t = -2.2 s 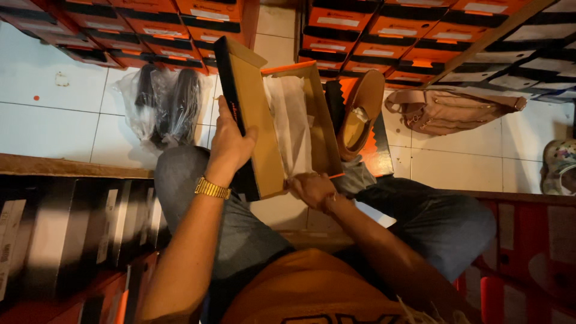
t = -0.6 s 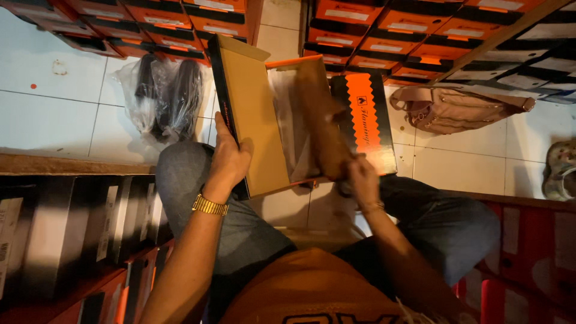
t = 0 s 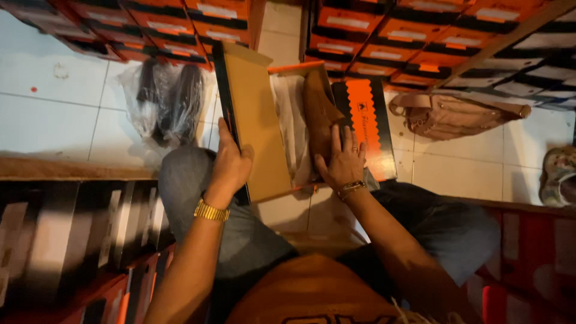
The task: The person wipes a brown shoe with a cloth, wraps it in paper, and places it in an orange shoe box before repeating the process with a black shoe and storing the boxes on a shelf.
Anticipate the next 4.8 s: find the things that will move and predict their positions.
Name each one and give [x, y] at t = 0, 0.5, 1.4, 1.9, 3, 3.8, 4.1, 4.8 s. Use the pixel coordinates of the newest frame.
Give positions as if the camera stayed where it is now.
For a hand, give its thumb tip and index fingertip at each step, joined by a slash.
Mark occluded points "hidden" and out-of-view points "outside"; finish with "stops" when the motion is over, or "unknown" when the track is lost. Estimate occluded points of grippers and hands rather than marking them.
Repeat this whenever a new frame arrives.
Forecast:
orange and black shoe box: [284, 129] [289, 110] [292, 107] [307, 117] [307, 121] [321, 127] [353, 59] outside
left hand: [245, 152]/[220, 124] [243, 155]/[221, 124] [267, 153]/[239, 115] [320, 156]/[278, 126] [303, 143]/[276, 137] [317, 156]/[287, 143] [320, 135]/[285, 112] outside
right hand: [317, 157]/[337, 127] [313, 147]/[331, 118] [355, 109]/[353, 104] [329, 138]/[332, 134] [321, 142]/[329, 138] [340, 137]/[340, 142] [374, 88]/[370, 89] outside

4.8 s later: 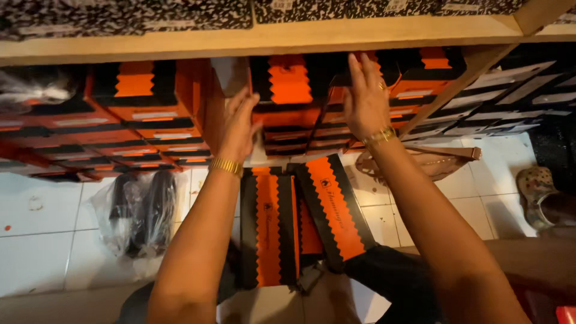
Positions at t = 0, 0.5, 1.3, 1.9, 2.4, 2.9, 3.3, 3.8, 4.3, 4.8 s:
orange and black shoe box: [288, 90] [294, 71] hidden hidden hidden hidden [285, 111] stops
gray cloth: [308, 277] [308, 277] [308, 277] [308, 282] [305, 306] [325, 265] [340, 280] [312, 244] [281, 240] [292, 259]
left hand: [258, 98]/[254, 87] [272, 74]/[254, 68] [272, 234]/[243, 232] [264, 232]/[244, 235] [269, 232]/[238, 228] [305, 259]/[296, 203] [305, 263]/[308, 241] [255, 254]/[268, 234] [267, 253]/[269, 237] [293, 268]/[299, 240]
right hand: [348, 95]/[352, 62] [337, 101]/[338, 71] [307, 306]/[308, 299] [303, 301]/[314, 290] [295, 297]/[301, 292] [349, 260]/[337, 245] [361, 267]/[350, 246] [377, 220]/[356, 209] [330, 233]/[326, 228] [297, 263]/[301, 239]

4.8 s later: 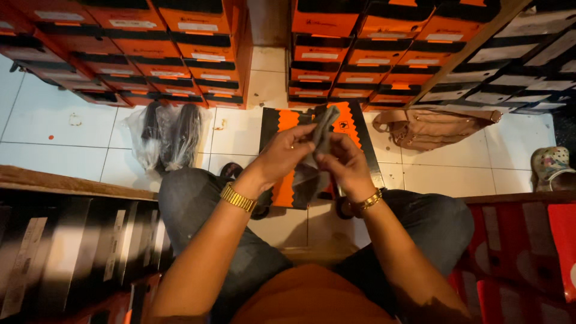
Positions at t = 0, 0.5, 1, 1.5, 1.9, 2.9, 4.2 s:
gray cloth: [315, 153] [325, 144] [341, 109] [327, 129] [326, 120] [324, 120] [355, 125]
left hand: [318, 148]/[324, 131] [283, 131]/[292, 104] [260, 110]/[261, 112] [250, 114]/[252, 110] [246, 101]/[250, 88] [236, 110]/[239, 90] [349, 125]/[364, 104]
right hand: [318, 162]/[324, 143] [368, 137]/[370, 130] [428, 86]/[432, 90] [403, 113]/[402, 97] [413, 116]/[414, 114] [423, 98]/[425, 85] [365, 127]/[359, 129]

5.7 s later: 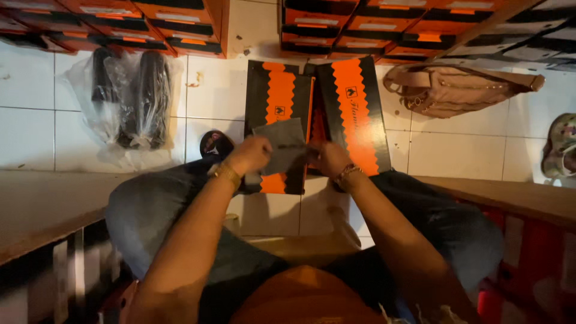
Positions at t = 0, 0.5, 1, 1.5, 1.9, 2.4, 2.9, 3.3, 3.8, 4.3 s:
gray cloth: [284, 147] [283, 133] [291, 150] [303, 183] [306, 163] [399, 142] [355, 138] [338, 139] [396, 118] [476, 67]
orange and black shoe box: [278, 129] [278, 129] [278, 129] [277, 139] [285, 120] [305, 119] [313, 133] stops
black loafer with white stitching: hidden hidden hidden hidden hidden [266, 117] [272, 106] [275, 108] [309, 99] [351, 171]
left hand: [271, 161]/[276, 155] [271, 134]/[261, 117] [269, 115]/[261, 115] [251, 139]/[250, 150] [266, 124]/[258, 135] [342, 177]/[359, 158] [292, 121]/[292, 120] [293, 138]/[287, 131] [323, 88]/[294, 84] [338, 164]/[295, 146]
right hand: [300, 162]/[306, 160] [283, 177]/[269, 140] [304, 142]/[303, 142] [308, 171]/[310, 177] [312, 156]/[312, 157] [431, 139]/[424, 134] [378, 132]/[374, 135] [340, 137]/[344, 138] [407, 119]/[404, 114] [479, 123]/[515, 78]

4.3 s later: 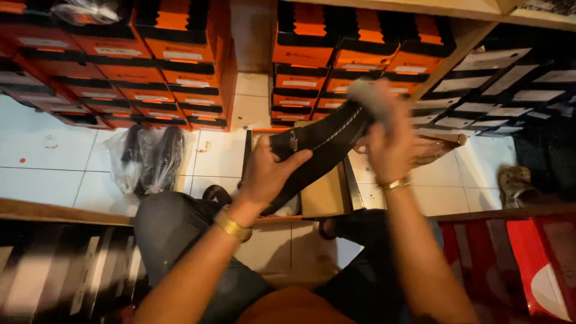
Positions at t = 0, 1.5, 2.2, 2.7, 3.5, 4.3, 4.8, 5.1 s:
gray cloth: [369, 99] [344, 145] [365, 72] [313, 164] [317, 180] [336, 97] [323, 131] [324, 153]
black loafer with white stitching: [311, 148] [291, 149] [304, 166] [260, 120] [273, 87] [298, 143] [291, 136] [288, 145]
left hand: [308, 160]/[281, 156] [273, 134]/[282, 139] [287, 163]/[306, 167] [240, 125]/[264, 123] [239, 87]/[255, 75] [297, 144]/[285, 137] [288, 140]/[272, 131] [289, 141]/[269, 135]
right hand: [382, 129]/[386, 101] [362, 175]/[349, 154] [392, 89]/[367, 75] [341, 163]/[314, 135] [327, 190]/[323, 162] [344, 143]/[334, 109] [336, 180]/[334, 157] [336, 202]/[318, 182]

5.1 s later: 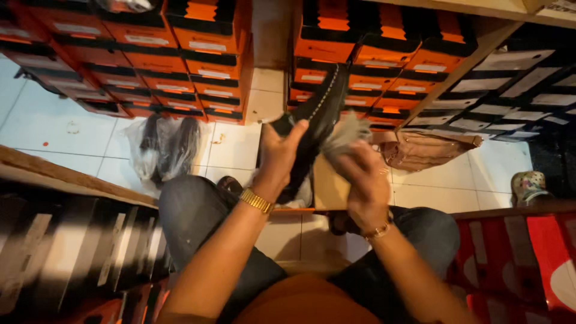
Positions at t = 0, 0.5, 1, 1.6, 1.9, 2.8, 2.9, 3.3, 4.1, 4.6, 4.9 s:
gray cloth: [345, 140] [372, 159] [338, 214] [331, 218] [333, 220] [335, 234] [336, 232] [350, 219] [362, 226] [351, 202] [360, 209]
black loafer with white stitching: [311, 131] [298, 160] [322, 132] [320, 123] [320, 124] [329, 142] [329, 140] [334, 134] [343, 142] [352, 143] [352, 143]
dark shoe in white wrapping: [301, 193] [301, 193] [301, 193] [301, 193] [301, 193] [301, 193] [301, 193] [301, 193] [316, 109] [332, 88] [344, 126]
left hand: [310, 128]/[290, 121] [308, 158]/[287, 158] [348, 168]/[342, 165] [259, 171]/[258, 166] [257, 169]/[252, 164] [252, 181]/[258, 174] [251, 175]/[254, 173] [255, 136]/[253, 135] [309, 189]/[288, 178] [292, 175]/[297, 178] [285, 192]/[303, 191]
right hand: [355, 188]/[338, 168] [385, 153]/[377, 143] [328, 210]/[330, 192] [341, 219]/[330, 199] [344, 219]/[332, 201] [350, 238]/[340, 221] [350, 236]/[340, 220] [360, 218]/[360, 215] [361, 212]/[362, 208] [351, 196]/[339, 189] [365, 176]/[336, 169]

